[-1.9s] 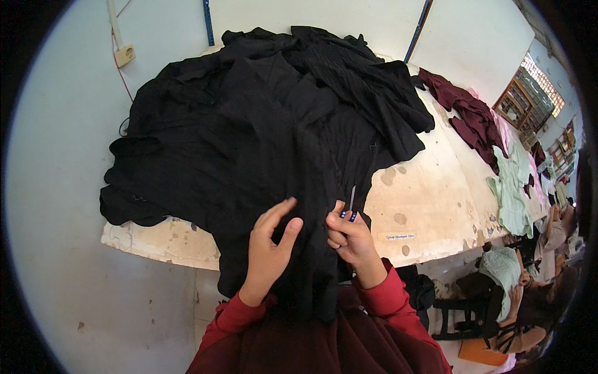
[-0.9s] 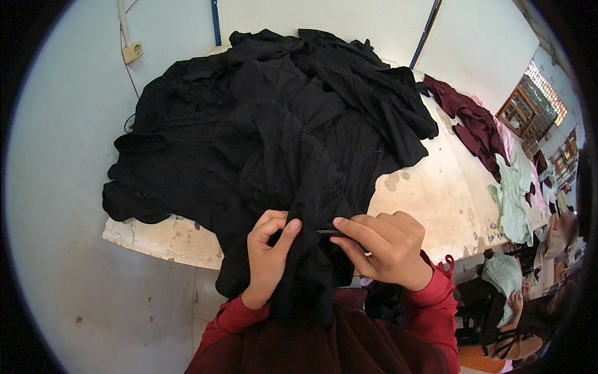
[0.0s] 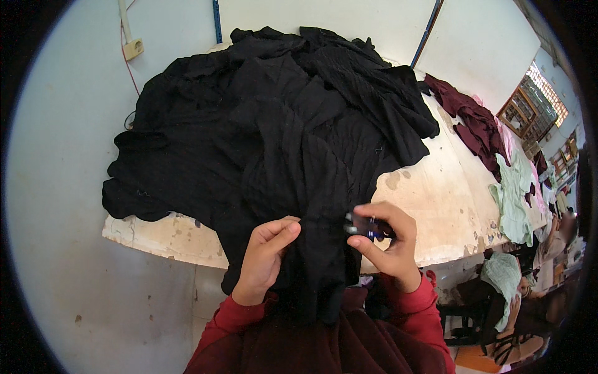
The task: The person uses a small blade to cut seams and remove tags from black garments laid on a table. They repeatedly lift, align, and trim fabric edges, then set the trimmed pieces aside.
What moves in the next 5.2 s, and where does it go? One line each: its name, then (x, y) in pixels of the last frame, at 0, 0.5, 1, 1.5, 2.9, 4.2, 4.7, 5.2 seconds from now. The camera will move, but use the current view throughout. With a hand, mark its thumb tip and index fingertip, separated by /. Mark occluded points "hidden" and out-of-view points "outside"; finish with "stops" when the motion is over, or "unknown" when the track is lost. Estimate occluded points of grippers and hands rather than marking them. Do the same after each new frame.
black pleated garment: (301, 196) (302, 196) (301, 193) (300, 194) (293, 185) (295, 175) (299, 181) (289, 185)
blue-handled thread snips: (364, 226) (330, 235) (339, 237) (356, 228) (383, 142) (340, 198) (353, 208) (341, 219)
left hand: (294, 224)/(302, 224) (296, 225)/(303, 228) (306, 236)/(307, 227) (315, 242)/(312, 225) (195, 134)/(185, 128) (312, 217)/(278, 186) (312, 218)/(313, 208) (304, 223)/(295, 198)
right hand: (348, 242)/(357, 210) (324, 242)/(331, 227) (314, 235)/(320, 230) (339, 237)/(345, 214) (369, 126)/(376, 116) (323, 191)/(325, 191) (334, 210)/(333, 211) (334, 226)/(341, 210)

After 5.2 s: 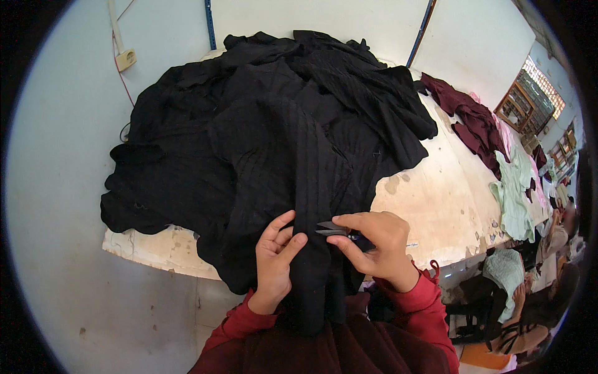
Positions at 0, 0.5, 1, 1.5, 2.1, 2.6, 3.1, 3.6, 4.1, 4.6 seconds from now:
blue-handled thread snips: (338, 231) (331, 228) (336, 237) (357, 211) (354, 218) (362, 229) (335, 235) (356, 245) (347, 227) (347, 240)
left hand: (301, 235)/(291, 209) (304, 237)/(295, 212) (310, 242)/(282, 215) (314, 247)/(297, 216) (260, 228)/(224, 208) (311, 245)/(305, 238) (309, 246)/(306, 238) (311, 246)/(307, 237) (313, 248)/(308, 243) (309, 249)/(303, 235)
right hand: (332, 238)/(338, 221) (326, 233)/(332, 220) (316, 243)/(319, 221) (336, 217)/(334, 212) (335, 225)/(334, 213) (330, 234)/(336, 207) (332, 242)/(335, 227) (323, 247)/(328, 233) (317, 232)/(319, 229) (330, 246)/(335, 223)

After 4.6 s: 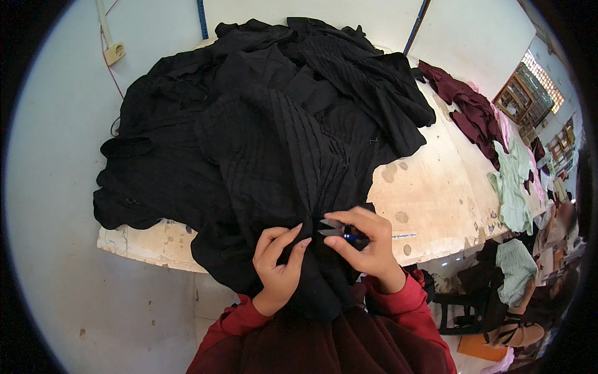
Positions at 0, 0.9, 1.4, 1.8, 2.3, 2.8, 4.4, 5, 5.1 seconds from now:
black pleated garment: (278, 192) (277, 193) (277, 194) (277, 194) (276, 195) (278, 196) (277, 199) (288, 203) (287, 204)
blue-handled thread snips: (344, 231) (345, 206) (340, 225) (327, 230) (340, 226) (333, 222) (336, 225) (338, 216) (341, 216)
left hand: (305, 240)/(298, 226) (300, 237)/(294, 229) (297, 240)/(295, 233) (296, 241)/(295, 236) (299, 241)/(298, 235) (306, 240)/(311, 241) (308, 245)/(315, 241) (282, 229)/(282, 213) (277, 227)/(280, 212)
right hand: (326, 237)/(331, 214) (322, 209)/(318, 214) (328, 237)/(333, 208) (321, 238)/(329, 223) (326, 236)/(334, 218) (312, 224)/(325, 217) (312, 229)/(322, 196) (312, 225)/(316, 206) (312, 223)/(319, 205)

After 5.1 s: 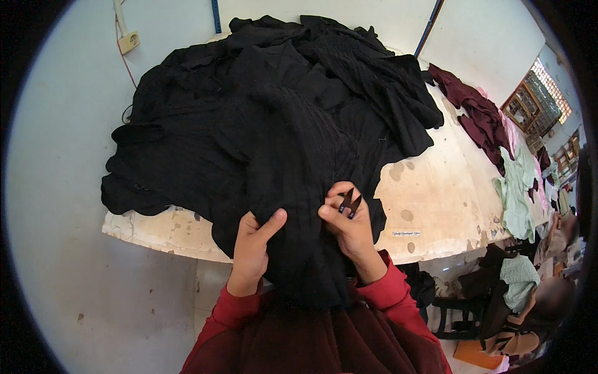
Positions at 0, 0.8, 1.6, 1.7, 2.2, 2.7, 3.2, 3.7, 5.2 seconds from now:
blue-handled thread snips: (349, 206) (324, 221) (326, 220) (332, 217) (325, 219) (334, 222) (343, 212) (331, 219) (327, 237)
right hand: (320, 212)/(328, 195) (320, 228)/(324, 213) (321, 227)/(326, 211) (325, 222)/(331, 205) (317, 227)/(328, 212) (309, 220)/(316, 215) (324, 222)/(325, 197) (333, 226)/(335, 212) (301, 234)/(312, 218)

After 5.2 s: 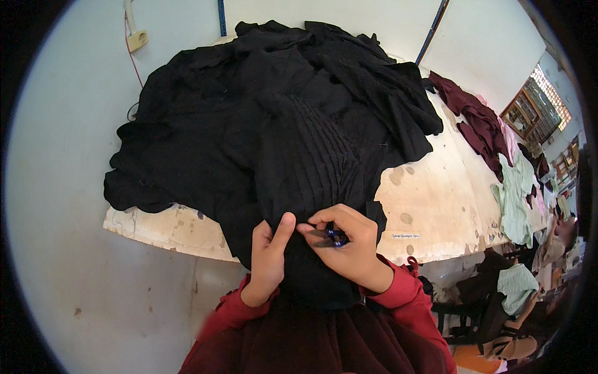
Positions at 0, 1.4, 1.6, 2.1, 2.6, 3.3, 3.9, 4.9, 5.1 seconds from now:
black pleated garment: (301, 192) (299, 195) (298, 195) (299, 194) (299, 200) (310, 180) (315, 192) (319, 212) (316, 214)
blue-handled thread snips: (329, 238) (340, 221) (338, 222) (337, 221) (301, 120) (371, 116) (359, 137) (353, 208) (349, 205)
left hand: (291, 223)/(300, 211) (314, 233)/(294, 207) (314, 233)/(294, 207) (313, 235)/(293, 207) (335, 248)/(317, 226) (293, 101)/(282, 96) (313, 139)/(311, 98) (303, 196)/(307, 188) (303, 197)/(306, 194)
right hand: (303, 235)/(314, 220) (327, 226)/(331, 210) (325, 227)/(329, 214) (324, 227)/(326, 213) (290, 126)/(305, 105) (348, 112)/(347, 112) (328, 142)/(328, 114) (335, 211)/(348, 190) (334, 208)/(345, 192)

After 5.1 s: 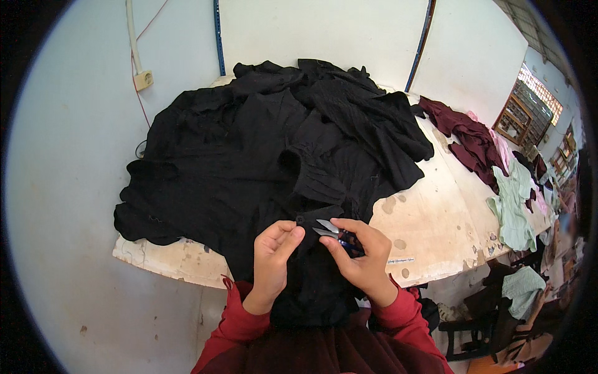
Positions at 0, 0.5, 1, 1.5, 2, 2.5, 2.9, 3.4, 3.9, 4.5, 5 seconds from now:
black pleated garment: (310, 245) (312, 248) (315, 245) (310, 236) (306, 232) (299, 239) (303, 251) (304, 252) (306, 252) (303, 249) (301, 246)
blue-handled thread snips: (339, 236) (335, 235) (352, 217) (358, 170) (360, 187) (347, 236) (353, 240) (343, 242) (344, 213) (332, 250) (321, 215)
left hand: (298, 231)/(301, 227) (306, 236)/(304, 231) (312, 231)/(309, 225) (282, 180)/(295, 182) (280, 187)/(292, 189) (300, 266)/(297, 251) (290, 240)/(295, 231) (301, 248)/(301, 236) (302, 242)/(298, 234) (292, 236)/(265, 211) (267, 241)/(224, 226)
right hand: (326, 238)/(336, 224) (325, 236)/(331, 223) (337, 222)/(340, 206) (341, 168)/(337, 177) (338, 196)/(343, 183) (333, 220)/(330, 219) (334, 245)/(330, 227) (320, 248)/(328, 227) (332, 214)/(329, 229) (308, 252)/(313, 249) (304, 218)/(304, 207)

